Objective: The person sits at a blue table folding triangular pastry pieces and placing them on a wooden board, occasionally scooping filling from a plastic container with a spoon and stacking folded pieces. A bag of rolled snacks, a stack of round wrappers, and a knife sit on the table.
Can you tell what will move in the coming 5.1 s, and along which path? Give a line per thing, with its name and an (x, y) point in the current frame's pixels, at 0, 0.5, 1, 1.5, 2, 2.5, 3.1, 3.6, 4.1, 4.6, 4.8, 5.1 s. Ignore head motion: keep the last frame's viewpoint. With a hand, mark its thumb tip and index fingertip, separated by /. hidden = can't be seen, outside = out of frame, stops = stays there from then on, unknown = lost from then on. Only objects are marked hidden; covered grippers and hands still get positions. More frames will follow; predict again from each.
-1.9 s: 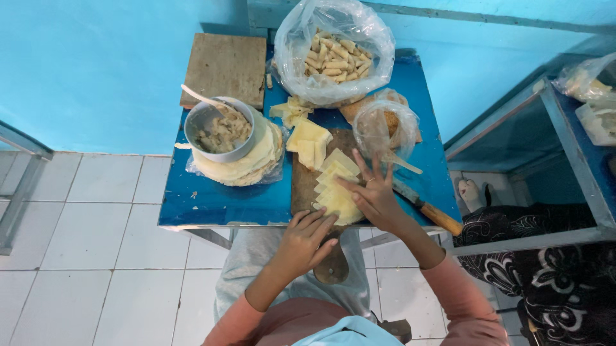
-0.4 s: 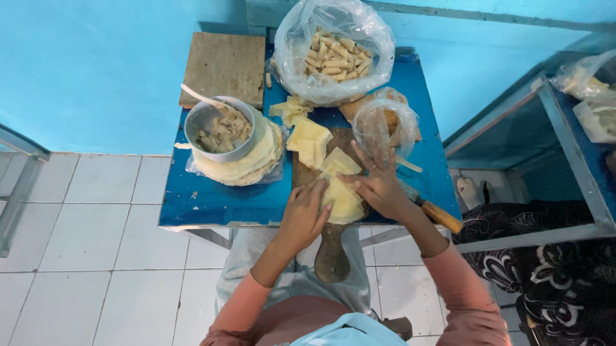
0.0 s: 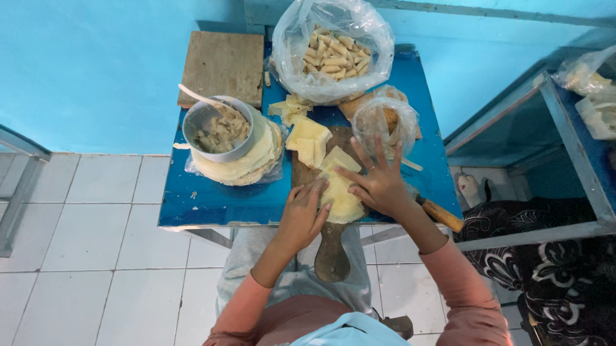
left hand: (328, 205)/(324, 183) (328, 205)/(324, 183) (328, 205)/(325, 183) (328, 205)/(324, 182) (329, 204)/(325, 182) (329, 204)/(324, 182) (329, 204)/(324, 182) (329, 204)/(325, 183) (328, 205)/(324, 183) (328, 205)/(324, 181) (318, 199)/(311, 178) (254, 160)/(189, 148)
right hand: (346, 189)/(336, 170) (346, 179)/(335, 164) (342, 186)/(334, 166) (341, 172)/(335, 150) (352, 154)/(341, 148) (351, 160)/(343, 154) (343, 170)/(336, 154) (351, 175)/(341, 171) (355, 184)/(345, 181) (353, 197)/(341, 193) (365, 182)/(339, 174) (310, 164)/(279, 148)

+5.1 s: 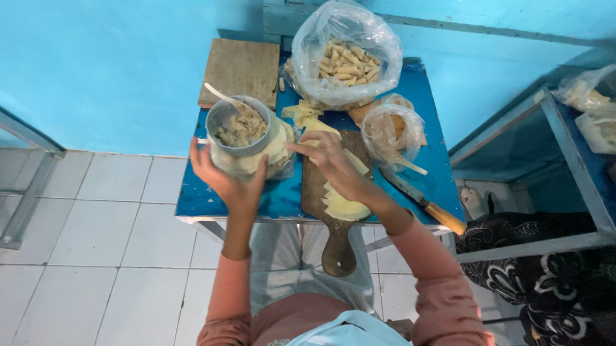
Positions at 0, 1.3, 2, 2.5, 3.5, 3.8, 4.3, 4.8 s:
white plastic spoon: (408, 164) (404, 163) (406, 138) (417, 140) (357, 208) (355, 211) (419, 152) (394, 162)
left hand: (266, 159)/(208, 144) (331, 217)/(317, 197) (334, 212)/(329, 200) (327, 210)/(326, 194) (327, 203)/(322, 185) (329, 204)/(324, 187) (336, 205)/(334, 187) (338, 211)/(341, 191)
right hand: (322, 162)/(292, 147) (410, 164)/(422, 135) (401, 134)/(411, 116) (440, 136)/(457, 124) (381, 221)/(393, 219) (382, 232)/(387, 235) (433, 172)/(452, 166) (359, 210)/(371, 186)

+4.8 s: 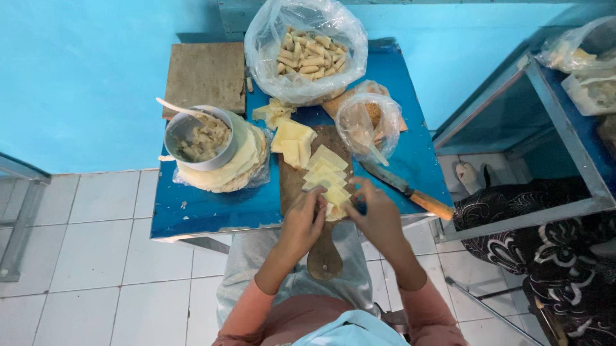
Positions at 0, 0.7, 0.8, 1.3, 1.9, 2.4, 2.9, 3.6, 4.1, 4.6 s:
yellow pastry wrapper: (334, 201) (335, 201) (334, 200) (331, 205) (330, 199) (330, 200) (329, 191) (325, 188) (318, 177) hidden
left hand: (323, 209)/(323, 189) (327, 211)/(328, 190) (327, 210)/(327, 189) (325, 218)/(325, 189) (323, 208)/(323, 178) (324, 210)/(327, 180) (323, 203)/(317, 164) (323, 198)/(317, 170) (318, 187)/(305, 161) (327, 198)/(299, 164)
right hand: (347, 205)/(356, 179) (340, 209)/(349, 194) (336, 211)/(342, 197) (338, 222)/(339, 198) (336, 207)/(339, 184) (336, 210)/(334, 190) (333, 201)/(336, 173) (331, 196)/(333, 184) (334, 186)/(339, 172) (344, 196)/(344, 160)

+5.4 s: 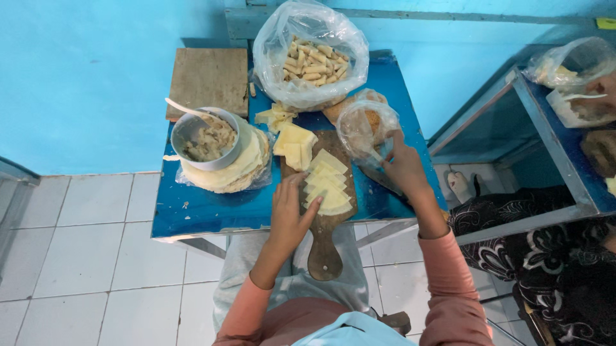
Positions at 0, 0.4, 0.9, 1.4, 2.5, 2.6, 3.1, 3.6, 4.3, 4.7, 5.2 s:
white plastic spoon: (375, 156) (373, 135) (390, 140) (372, 179) (385, 174) (397, 149) (390, 163) stops
left hand: (319, 198)/(305, 173) (319, 204)/(307, 186) (318, 208)/(308, 189) (314, 204)/(309, 188) (316, 196)/(313, 183) (319, 198)/(317, 185) (325, 206)/(324, 191) (326, 205)/(327, 189) (325, 215)/(326, 184) (324, 203)/(326, 178) (324, 202)/(327, 177)
right hand: (383, 161)/(391, 133) (383, 141)/(381, 118) (409, 135)/(422, 118) (397, 178)/(408, 159) (400, 183)/(412, 180) (409, 165)/(424, 154) (346, 208)/(357, 181) (335, 204)/(344, 180) (334, 208)/(341, 179) (335, 204)/(342, 176) (334, 202)/(335, 172)

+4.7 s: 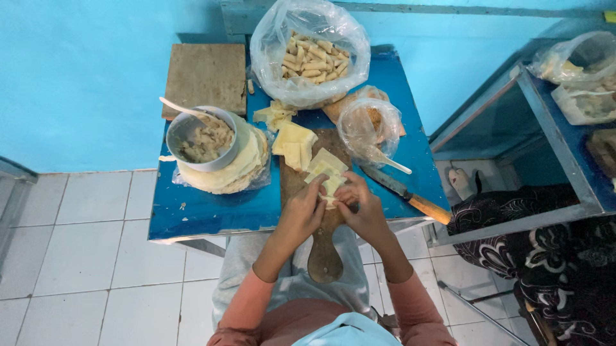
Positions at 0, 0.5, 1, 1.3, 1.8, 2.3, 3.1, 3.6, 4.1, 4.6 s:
white plastic spoon: (391, 161) (391, 161) (391, 161) (391, 161) (391, 161) (391, 161) (386, 158) (377, 133) (396, 144) (353, 187)
yellow pastry wrapper: (330, 195) (330, 193) (329, 186) (329, 180) hidden hidden hidden hidden hidden hidden
left hand: (324, 202)/(326, 177) (324, 201)/(327, 177) (321, 191)/(327, 168) (323, 192)/(326, 170) (323, 183)/(315, 152) (329, 197)/(305, 158) (321, 194)/(302, 162) (313, 196)/(303, 184) (316, 200)/(310, 191) (313, 195)/(315, 184)
right hand: (335, 203)/(342, 175) (334, 201)/(336, 171) (331, 197)/(332, 169) (332, 191)/(335, 166) (336, 180)/(343, 159) (344, 200)/(343, 162) (391, 160)/(401, 130) (378, 144)/(382, 125) (411, 139)/(429, 126) (369, 183)/(384, 166)

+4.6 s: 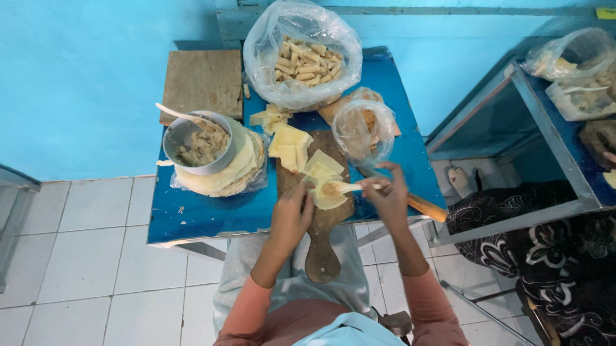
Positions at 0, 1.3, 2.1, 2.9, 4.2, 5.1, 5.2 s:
white plastic spoon: (350, 187) (349, 189) (377, 155) (368, 157) stops
left hand: (310, 197)/(312, 186) (315, 204)/(322, 192) (319, 195)/(319, 186) (322, 202)/(323, 197) (322, 212)/(323, 198) (320, 201)/(320, 196) (320, 204)/(320, 197)
right hand: (366, 183)/(380, 166) (360, 186)/(374, 172) (386, 157)/(402, 133) (341, 200)/(353, 171) (333, 205)/(331, 182) stops

